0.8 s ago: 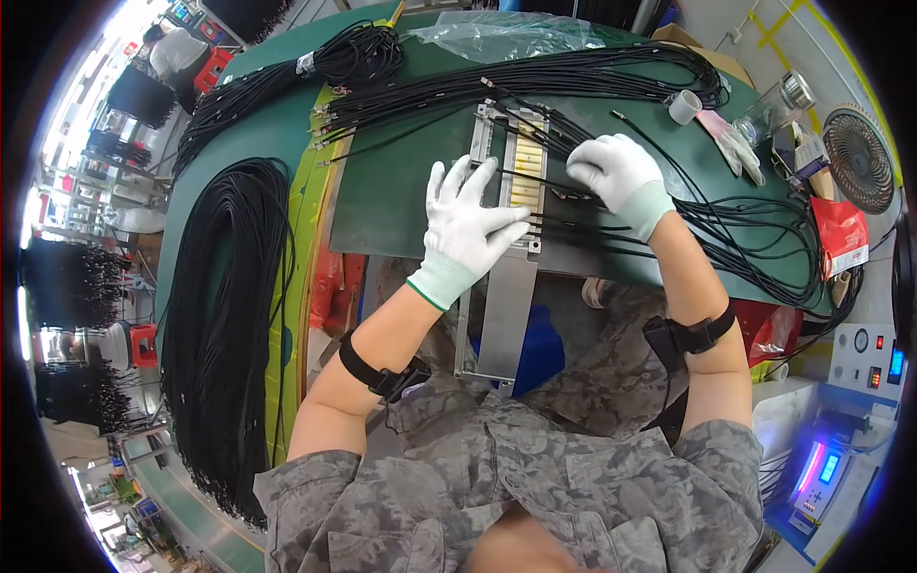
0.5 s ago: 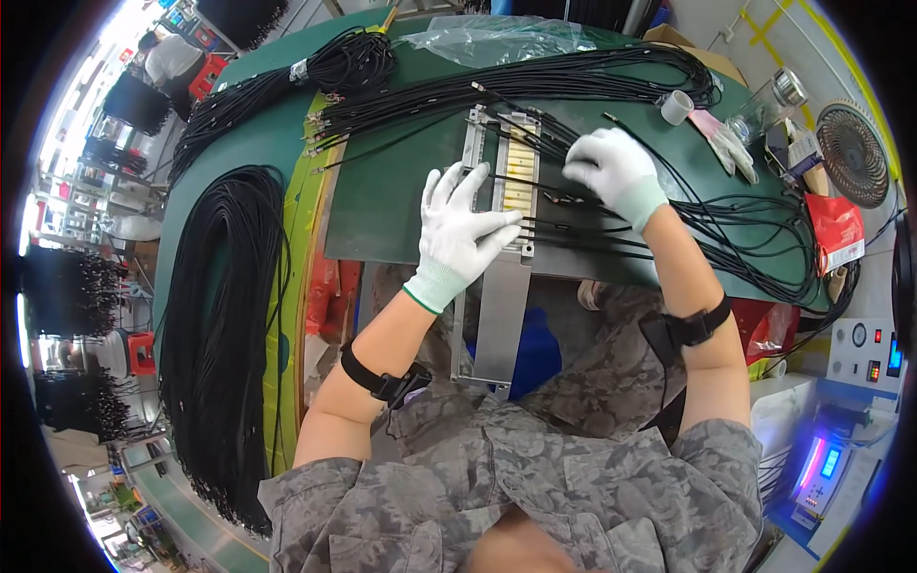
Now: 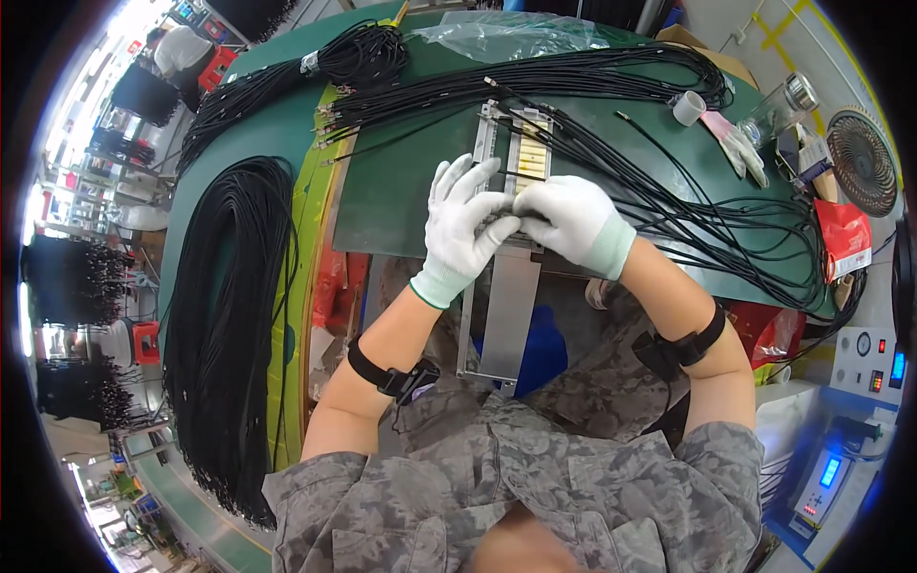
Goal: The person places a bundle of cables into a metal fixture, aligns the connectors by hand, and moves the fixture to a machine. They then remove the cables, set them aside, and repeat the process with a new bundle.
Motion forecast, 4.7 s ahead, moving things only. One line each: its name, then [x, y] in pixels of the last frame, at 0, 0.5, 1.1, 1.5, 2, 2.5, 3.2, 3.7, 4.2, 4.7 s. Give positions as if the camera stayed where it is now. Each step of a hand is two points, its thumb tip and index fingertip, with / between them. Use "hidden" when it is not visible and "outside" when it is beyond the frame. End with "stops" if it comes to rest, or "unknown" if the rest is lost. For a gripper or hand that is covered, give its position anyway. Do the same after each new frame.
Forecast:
black cable with metal connector: [530, 178] [530, 178] [530, 178] [530, 178] [537, 178] [536, 179] [524, 198] [530, 189] [532, 180] [538, 195]
left hand: [517, 220]/[508, 199] [507, 214]/[495, 211] [469, 186]/[467, 183] [468, 187]/[468, 182] [524, 222]/[524, 198] [461, 167]/[448, 168] [508, 199]/[498, 197] [466, 183]/[466, 175] [466, 181]/[467, 175] [528, 214]/[528, 191]
right hand: [529, 221]/[533, 210] [521, 222]/[522, 207] [553, 202]/[563, 201] [549, 207]/[558, 203] [554, 176]/[563, 173] [553, 186]/[556, 172] [522, 216]/[524, 203] [565, 192]/[569, 187] [568, 183]/[571, 179] [584, 177]/[587, 172]

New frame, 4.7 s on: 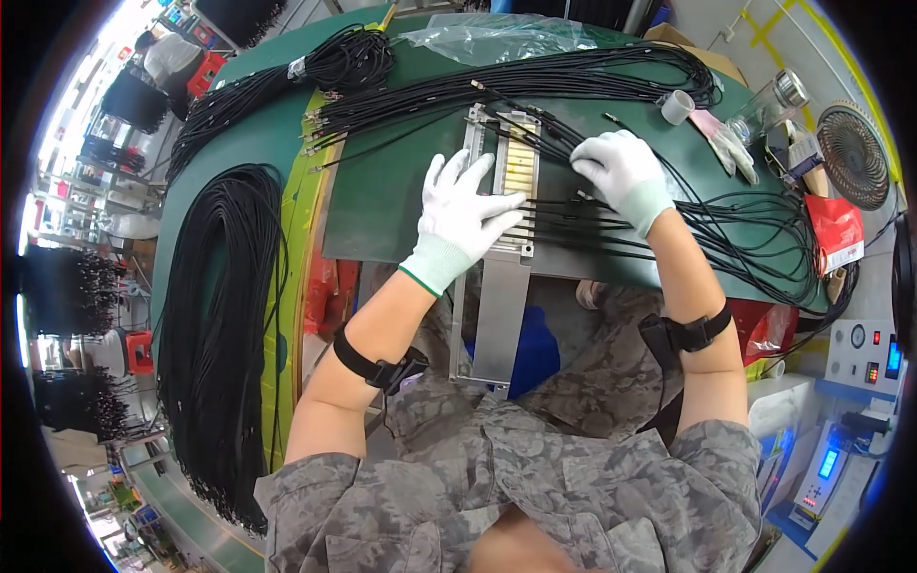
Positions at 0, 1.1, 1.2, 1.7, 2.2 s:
black cable with metal connector: [599, 202] [512, 198] [514, 193] [530, 181] [530, 193]
left hand: [517, 219]/[517, 195] [500, 199]/[494, 191] [494, 195]/[487, 192] [463, 175]/[462, 173] [514, 207]/[514, 184]
right hand: [573, 180]/[576, 174] [528, 200]/[529, 191] [527, 203]/[525, 193] [560, 181]/[554, 179] [552, 175]/[553, 166]

